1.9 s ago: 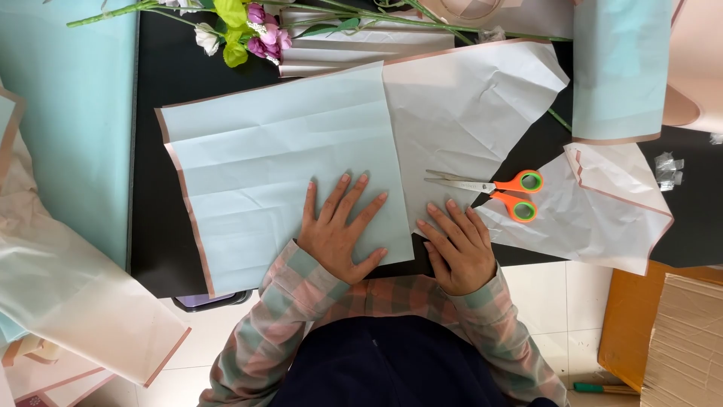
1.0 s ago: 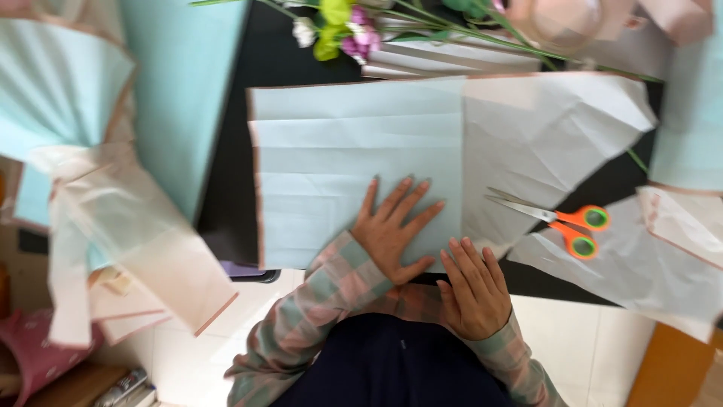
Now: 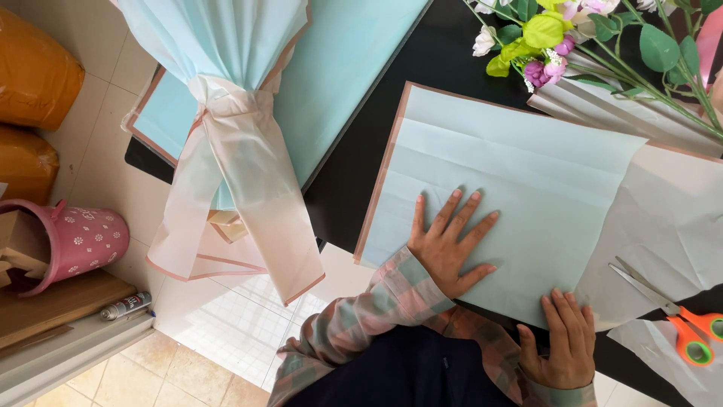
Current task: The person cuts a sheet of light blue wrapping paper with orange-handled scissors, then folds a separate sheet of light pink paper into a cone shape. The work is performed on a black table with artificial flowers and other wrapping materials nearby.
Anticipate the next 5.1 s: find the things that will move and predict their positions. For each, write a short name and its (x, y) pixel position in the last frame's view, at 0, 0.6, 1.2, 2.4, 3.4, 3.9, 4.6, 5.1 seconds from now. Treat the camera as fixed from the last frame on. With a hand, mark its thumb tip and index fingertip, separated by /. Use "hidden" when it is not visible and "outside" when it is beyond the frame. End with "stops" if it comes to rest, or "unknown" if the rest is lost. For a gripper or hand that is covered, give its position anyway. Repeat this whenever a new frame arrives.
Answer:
left hand: (499, 271)/(498, 213) (453, 218)/(436, 168) (495, 321)/(492, 229) (522, 187)/(505, 119) (525, 183)/(507, 116) (524, 182)/(508, 116) (528, 182)/(524, 123) (536, 199)/(549, 145)

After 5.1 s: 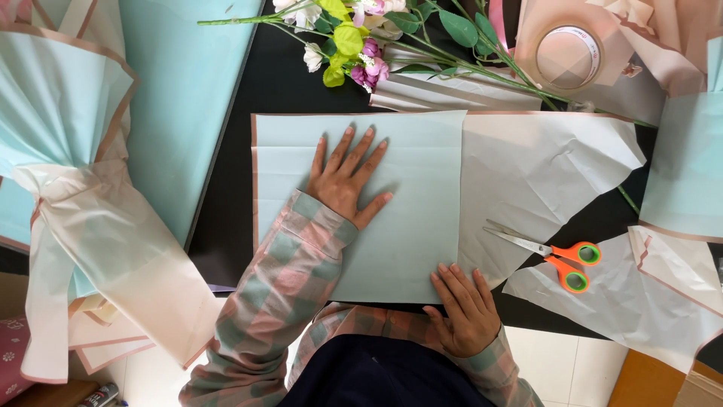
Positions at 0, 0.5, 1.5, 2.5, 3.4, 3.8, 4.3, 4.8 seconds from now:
orange-handled scissors: (549, 252) (549, 252) (549, 252) (470, 343) (457, 331) stops
left hand: (392, 194)/(385, 143) (401, 211)/(394, 147) stops
right hand: (427, 306)/(433, 277) (428, 306)/(434, 277) (601, 285)/(580, 249) (478, 375)/(466, 353) (457, 362)/(449, 334) (455, 358)/(448, 335) stops

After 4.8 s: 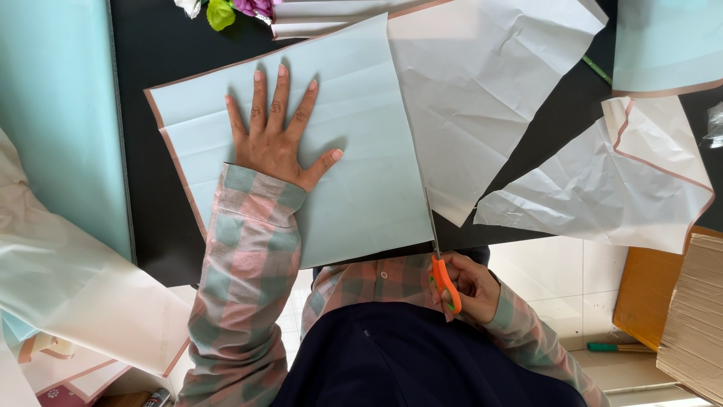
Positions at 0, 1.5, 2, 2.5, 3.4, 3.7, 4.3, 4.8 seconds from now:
left hand: (346, 153)/(315, 83) (347, 158)/(346, 137) (403, 194)/(363, 122) (404, 204)/(369, 114) (408, 209)/(374, 115) stops
right hand: (438, 291)/(429, 276) (442, 287)/(430, 259) stops

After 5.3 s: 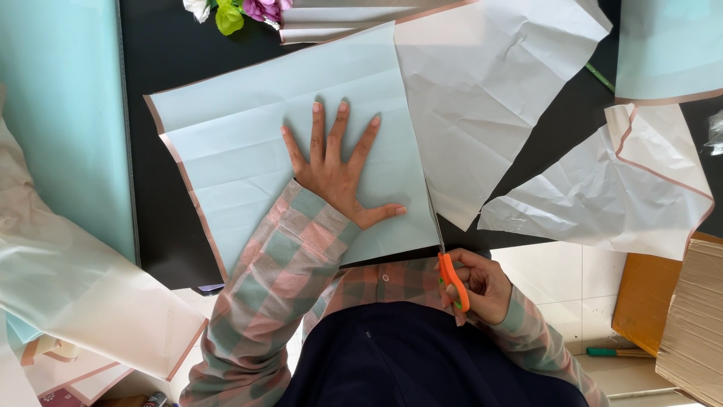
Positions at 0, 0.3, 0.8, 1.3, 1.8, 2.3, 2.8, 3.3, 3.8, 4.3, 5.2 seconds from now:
orange-handled scissors: (444, 254) (444, 251) (442, 247) (442, 244) (441, 238) (439, 233) (439, 230) (438, 227) (436, 223) (436, 221) (435, 215)
right hand: (449, 286)/(435, 262) (449, 284)/(432, 259) (446, 278)/(431, 255) (450, 277)/(433, 252) (445, 270)/(431, 246) (442, 267)/(430, 242) (443, 265)/(431, 239) (442, 264)/(429, 238) (441, 258)/(429, 233) (439, 257)/(428, 232) (440, 251)/(429, 227)

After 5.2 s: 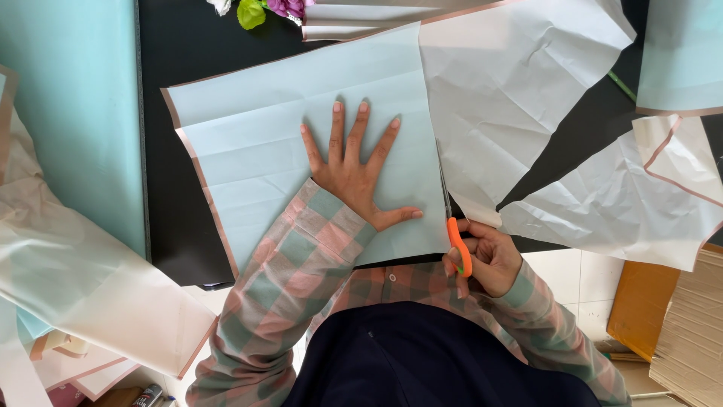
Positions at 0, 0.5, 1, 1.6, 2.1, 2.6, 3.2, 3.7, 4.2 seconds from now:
orange-handled scissors: (451, 219) (451, 216) (451, 214) (451, 211) (453, 208) (452, 205) (452, 200) (451, 196) (450, 192)
left hand: (430, 214)/(400, 121) (430, 215)/(400, 121) (430, 216)/(401, 121) (430, 218)/(407, 127) (427, 207)/(415, 134) stops
right hand: (455, 256)/(444, 231) (454, 253)/(444, 225) (455, 252)/(446, 224) (457, 248)/(447, 221) (458, 244)/(448, 216) (456, 243)/(445, 215) (458, 238)/(447, 211) (457, 234)/(447, 207) (456, 231)/(445, 204)

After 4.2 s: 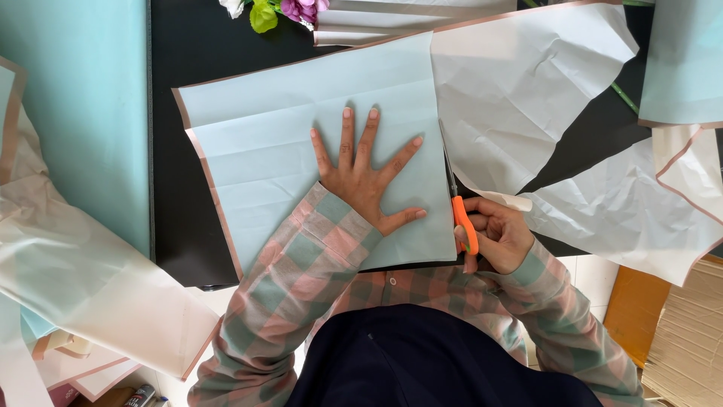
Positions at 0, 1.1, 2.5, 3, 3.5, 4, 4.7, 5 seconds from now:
orange-handled scissors: (456, 198) (456, 193) (456, 185) stops
right hand: (462, 236)/(451, 210) (462, 230)/(450, 205) (460, 217)/(450, 196) stops

